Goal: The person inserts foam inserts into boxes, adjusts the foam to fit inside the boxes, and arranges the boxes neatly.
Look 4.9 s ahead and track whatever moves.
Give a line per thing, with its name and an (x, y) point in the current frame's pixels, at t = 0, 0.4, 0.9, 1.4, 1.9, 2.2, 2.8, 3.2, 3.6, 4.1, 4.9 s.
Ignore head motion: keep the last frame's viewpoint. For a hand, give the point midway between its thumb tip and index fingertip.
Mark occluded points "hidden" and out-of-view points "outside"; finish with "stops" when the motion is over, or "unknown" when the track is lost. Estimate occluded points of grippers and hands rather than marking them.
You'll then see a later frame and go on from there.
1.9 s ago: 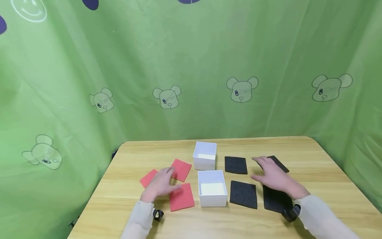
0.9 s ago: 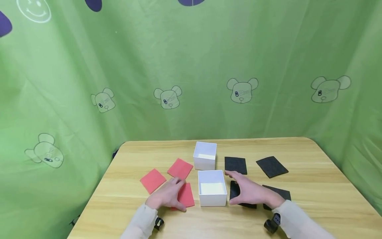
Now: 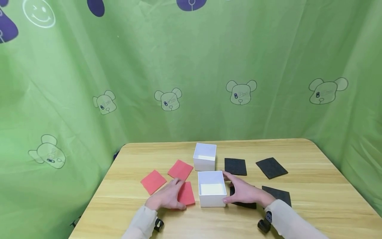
red foam square: (184, 194) (183, 189) (185, 175) (198, 175) (205, 178) (211, 180) (214, 183) stops
left hand: (195, 192) (194, 186) (197, 174) (209, 173) (217, 176) (221, 179) (224, 180) (223, 180) (224, 180) (225, 181) (227, 182)

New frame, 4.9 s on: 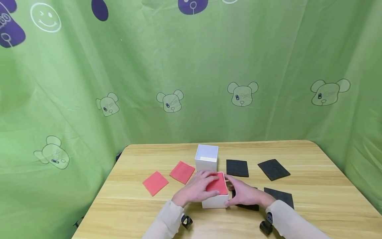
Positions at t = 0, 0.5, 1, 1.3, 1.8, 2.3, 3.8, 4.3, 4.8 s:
left hand: (228, 183) (229, 183) (229, 182) (223, 183) (222, 183) (218, 183) (202, 174) (175, 176) (168, 179)

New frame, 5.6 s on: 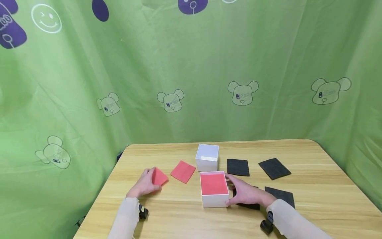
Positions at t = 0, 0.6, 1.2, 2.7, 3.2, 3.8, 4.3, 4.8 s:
red foam square: (157, 179) (170, 171) (192, 177) (221, 190) (219, 187) (217, 183) stops
left hand: (168, 176) (181, 168) (203, 173) (231, 186) (229, 184) (227, 182) (228, 183) (232, 182)

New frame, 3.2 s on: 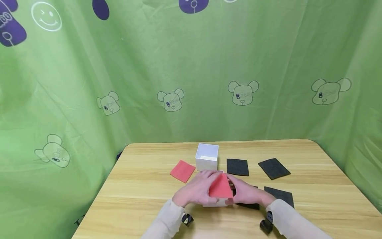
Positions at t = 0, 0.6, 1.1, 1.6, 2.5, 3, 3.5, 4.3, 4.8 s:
left hand: (229, 184) (227, 181) (228, 183) (231, 181) (233, 183) (231, 184) (232, 185) (225, 185) (221, 185)

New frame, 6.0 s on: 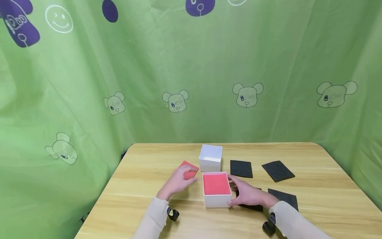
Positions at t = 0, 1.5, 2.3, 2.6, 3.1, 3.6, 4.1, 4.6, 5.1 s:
red foam square: (189, 171) (188, 173) (188, 175) (186, 173) (193, 171) (213, 182) (218, 183) stops
left hand: (207, 173) (198, 173) (197, 174) (194, 172) (203, 170) (220, 180) (226, 181) (227, 183) (230, 185)

